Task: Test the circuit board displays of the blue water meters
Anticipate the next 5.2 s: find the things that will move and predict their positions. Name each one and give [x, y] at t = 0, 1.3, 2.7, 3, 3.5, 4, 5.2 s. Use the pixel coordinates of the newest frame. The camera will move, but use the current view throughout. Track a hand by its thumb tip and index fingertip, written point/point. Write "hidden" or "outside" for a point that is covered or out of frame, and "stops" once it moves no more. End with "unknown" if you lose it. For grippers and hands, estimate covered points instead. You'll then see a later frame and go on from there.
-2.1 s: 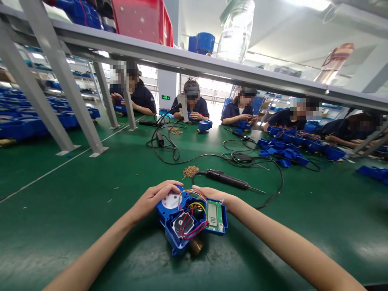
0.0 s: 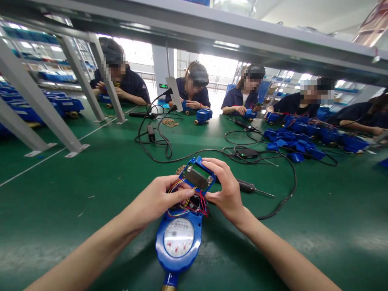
circuit board with LCD display in blue holder: [198, 177] [202, 188] stops
left hand: [198, 191]/[193, 194] [183, 185]/[181, 193] [184, 184]/[183, 194] [183, 184]/[183, 190] [179, 190]/[184, 187] [179, 187]/[181, 190] [180, 191]/[181, 186]
right hand: [198, 186]/[200, 160] [193, 181]/[195, 173] [194, 183]/[193, 175] [193, 183]/[192, 176] [192, 181]/[192, 174] stops

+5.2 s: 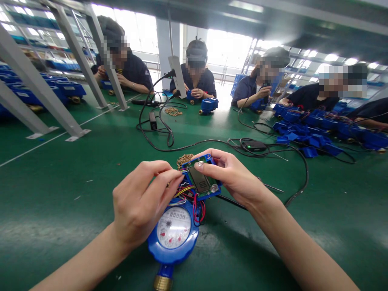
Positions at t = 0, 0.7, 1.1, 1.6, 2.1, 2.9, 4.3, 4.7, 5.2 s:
left hand: [178, 178]/[179, 173] [177, 176]/[179, 182] [179, 174]/[171, 167] [191, 178]/[214, 155] [186, 160]/[207, 156] [186, 172]/[181, 170] [187, 172]/[180, 178] [189, 168]/[181, 178] [187, 172]/[179, 181]

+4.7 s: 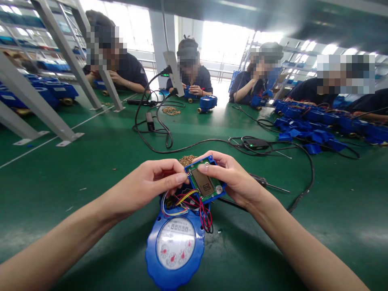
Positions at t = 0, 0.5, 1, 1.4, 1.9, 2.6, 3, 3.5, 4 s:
left hand: [190, 175]/[181, 186] [188, 179]/[180, 189] [186, 174]/[181, 186] [184, 169]/[200, 159] [182, 175]/[199, 161] [195, 191]/[186, 201] [194, 188]/[184, 196] [193, 183]/[183, 189] [187, 185]/[182, 194]
right hand: [196, 168]/[195, 165] [196, 168]/[196, 166] [197, 166]/[195, 166] [195, 168]/[194, 167] [193, 170]/[197, 171] [196, 168]/[202, 169] [198, 166]/[197, 164] [195, 173]/[193, 167] [192, 189]/[187, 173]

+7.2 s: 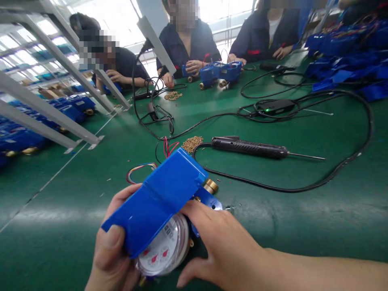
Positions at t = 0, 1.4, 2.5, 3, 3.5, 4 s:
blue water meter: [167, 222] [160, 216] [158, 210] [157, 211] [149, 218] [164, 210]
right hand: outside/[168, 211] [155, 260]/[161, 203] [155, 249]/[163, 195] [159, 256]/[164, 198] [185, 197]/[185, 193] [197, 185]/[213, 196]

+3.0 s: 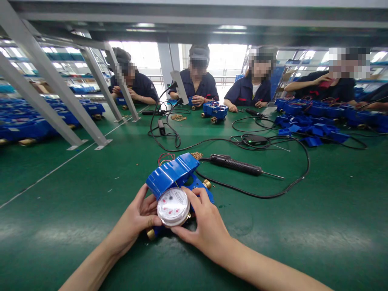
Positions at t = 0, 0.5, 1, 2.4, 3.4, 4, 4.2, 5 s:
blue water meter: [175, 198] [174, 198] [182, 196] [176, 196] [180, 192] [181, 198] stops
circuit board with LCD display in blue holder: hidden hidden hidden [185, 148] [204, 151] stops
left hand: [166, 218]/[158, 179] [165, 203]/[157, 183] [161, 220]/[167, 210] [157, 193]/[158, 178] [201, 161]/[203, 162] [193, 164]/[194, 163] [192, 166]/[194, 164] [188, 169]/[193, 164]
right hand: [174, 230]/[180, 189] [203, 183]/[197, 186] [210, 177]/[215, 189] [192, 149]/[196, 137] [200, 163]/[197, 138] [203, 160]/[197, 136] [202, 160]/[196, 136] [195, 162]/[199, 138]

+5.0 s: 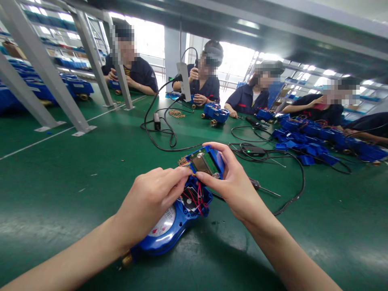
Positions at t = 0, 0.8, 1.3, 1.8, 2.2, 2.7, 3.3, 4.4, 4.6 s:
circuit board with LCD display in blue holder: [206, 163] [202, 167] [201, 168] [199, 168] [198, 171] [202, 168] stops
left hand: [186, 181]/[192, 175] [190, 177]/[188, 181] [191, 176]/[188, 182] [185, 173]/[183, 179] [186, 174]/[185, 178] [189, 176]/[186, 185] [187, 175]/[185, 183] [191, 174]/[183, 183] [190, 174]/[185, 181]
right hand: [196, 174]/[204, 146] [196, 175]/[199, 148] [194, 176]/[198, 150] [190, 185]/[199, 153] [200, 161]/[201, 154] [192, 178]/[202, 156] [189, 181]/[202, 158] [191, 176]/[203, 157] [190, 179]/[202, 158]

